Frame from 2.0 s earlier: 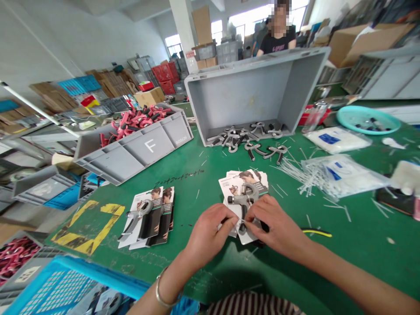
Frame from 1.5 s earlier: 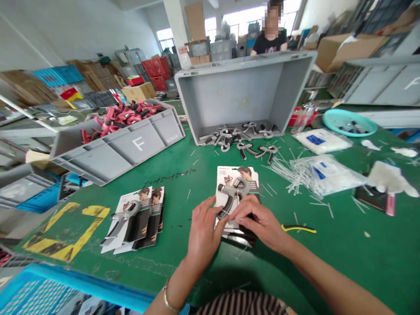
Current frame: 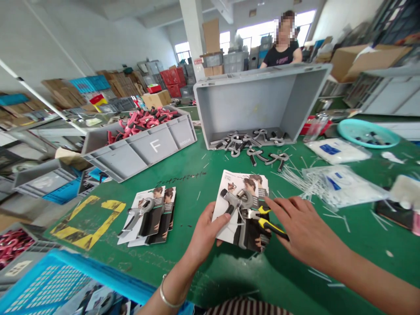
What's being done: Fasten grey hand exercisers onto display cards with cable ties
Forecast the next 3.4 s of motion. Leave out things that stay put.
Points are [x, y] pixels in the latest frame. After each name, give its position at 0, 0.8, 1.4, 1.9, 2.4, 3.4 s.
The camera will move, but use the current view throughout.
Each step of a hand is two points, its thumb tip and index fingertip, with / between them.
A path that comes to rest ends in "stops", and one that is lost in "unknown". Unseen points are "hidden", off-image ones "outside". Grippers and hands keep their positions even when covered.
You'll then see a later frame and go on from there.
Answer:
yellow and black cutting pliers: [268, 220] [252, 224] [248, 223] [299, 206] [304, 223] [300, 220]
printed display card: [238, 210] [220, 180] [219, 184] [171, 198] [125, 211] [125, 211]
grey hand exerciser: [239, 207] [221, 179] [221, 183] [171, 199] [121, 215] [121, 215]
left hand: [230, 213]/[228, 209] [216, 194]/[214, 189] [219, 200]/[216, 194] unknown
right hand: [274, 228]/[264, 200] [258, 233]/[252, 209] [253, 230]/[247, 214] [296, 216]/[297, 210] [322, 222]/[315, 219] [309, 169]/[303, 173]

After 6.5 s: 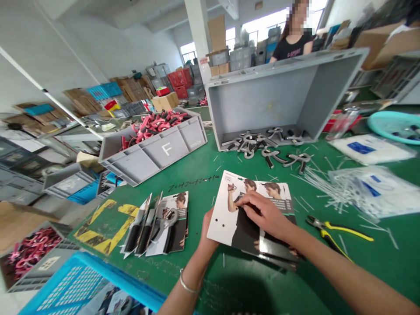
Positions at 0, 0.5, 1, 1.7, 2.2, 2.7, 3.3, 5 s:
printed display card: [234, 212] [234, 212] [234, 215] [260, 215] [250, 210] [270, 238] [272, 237] [265, 220]
white cable tie: hidden hidden hidden [318, 179] [316, 176] [305, 196] [267, 209] [255, 201]
right hand: [246, 206]/[237, 207] [244, 210]/[237, 208] [242, 210]/[242, 212] [319, 184]/[318, 185] [318, 168]/[317, 175] [304, 191]/[304, 194] [273, 209]/[275, 214] [255, 201]/[250, 201]

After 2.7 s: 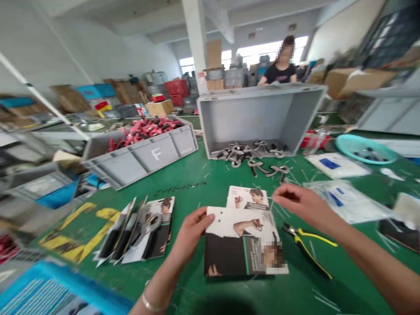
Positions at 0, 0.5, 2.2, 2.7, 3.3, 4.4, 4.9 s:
printed display card: [244, 242] [245, 240] [242, 225] [241, 224] [247, 241] [248, 257] [237, 217]
white cable tie: [272, 201] [241, 213] [232, 206] [230, 206] [231, 205] [224, 224] [217, 225]
right hand: [271, 197]/[273, 200] [245, 213]/[247, 217] [232, 207]/[228, 207] [230, 208]/[227, 209] [231, 207]/[230, 209] [223, 233]/[224, 232] [280, 178]/[281, 178]

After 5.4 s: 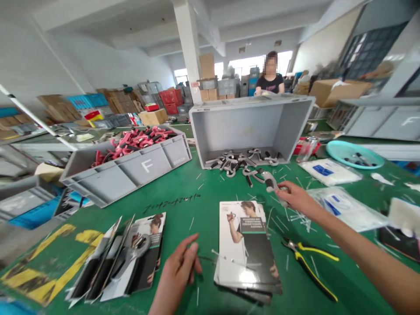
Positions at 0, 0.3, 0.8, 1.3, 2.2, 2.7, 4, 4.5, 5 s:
grey hand exerciser: [270, 185] [237, 225] [236, 241] [239, 239] [238, 239] [237, 240] [239, 238] stops
white cable tie: [223, 258] [223, 258] [223, 258] hidden hidden hidden [230, 255] [233, 258] [234, 260]
left hand: [200, 245]/[201, 235] [217, 229]/[217, 213] [235, 221]/[241, 217] [242, 227]/[244, 228] [241, 229]/[244, 229] [239, 228]/[239, 232] unknown
right hand: [274, 191]/[274, 190] [246, 231]/[245, 225] [246, 245]/[245, 249] [247, 231]/[245, 238] [242, 239]/[244, 248] [245, 234]/[239, 225] [245, 259]/[236, 257] [242, 263]/[241, 263] [242, 263]/[241, 265]

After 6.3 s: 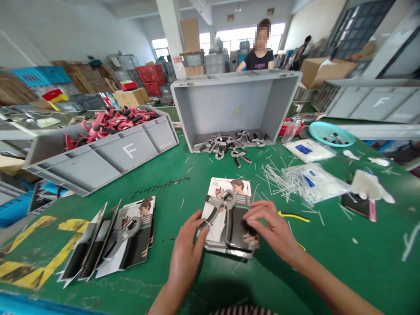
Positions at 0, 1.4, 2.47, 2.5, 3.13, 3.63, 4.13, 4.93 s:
yellow and black cutting pliers: [290, 221] [248, 214] [231, 232] [232, 231] [290, 240] [296, 241] stops
printed display card: [227, 214] [224, 214] [203, 193] [204, 192] [129, 224] [48, 258] stops
grey hand exerciser: [224, 208] [226, 208] [205, 190] [206, 190] hidden hidden [50, 255] [50, 255]
printed display card: hidden [234, 206] [234, 206] [234, 206] [234, 206] [239, 217] [205, 213] [181, 223]
white cable tie: hidden hidden hidden hidden hidden hidden [283, 164] [206, 201]
left hand: [205, 229]/[205, 222] [219, 223]/[213, 214] [198, 210]/[193, 205] [199, 210]/[193, 205] unknown
right hand: [253, 220]/[251, 222] [261, 217]/[246, 205] [235, 237]/[229, 221] [235, 236]/[230, 223] [289, 252]/[288, 231] [257, 191]/[256, 194] [275, 172]/[272, 175] [201, 205]/[199, 208]

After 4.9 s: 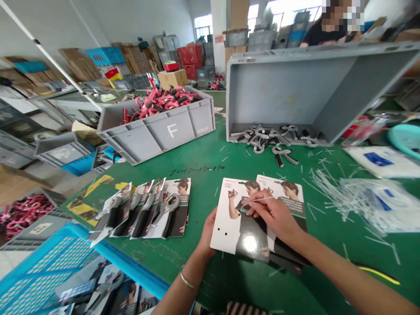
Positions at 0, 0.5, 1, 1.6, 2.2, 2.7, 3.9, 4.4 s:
printed display card: [241, 219] [242, 218] [243, 222] [250, 218] [275, 225] [293, 207] [276, 233] [263, 223]
white cable tie: [257, 199] [249, 205] [248, 203] [245, 207] hidden hidden hidden hidden
white cable tie: hidden hidden hidden hidden hidden [315, 178] [270, 203] [248, 199]
left hand: [227, 209]/[229, 207] [229, 232]/[230, 223] unknown
right hand: [252, 202]/[246, 204] [249, 205]/[247, 207] [248, 207]/[247, 208] [254, 212]/[244, 211] [298, 199]/[290, 195] [310, 184]/[312, 181] [275, 203]/[277, 207] [255, 199]/[256, 202]

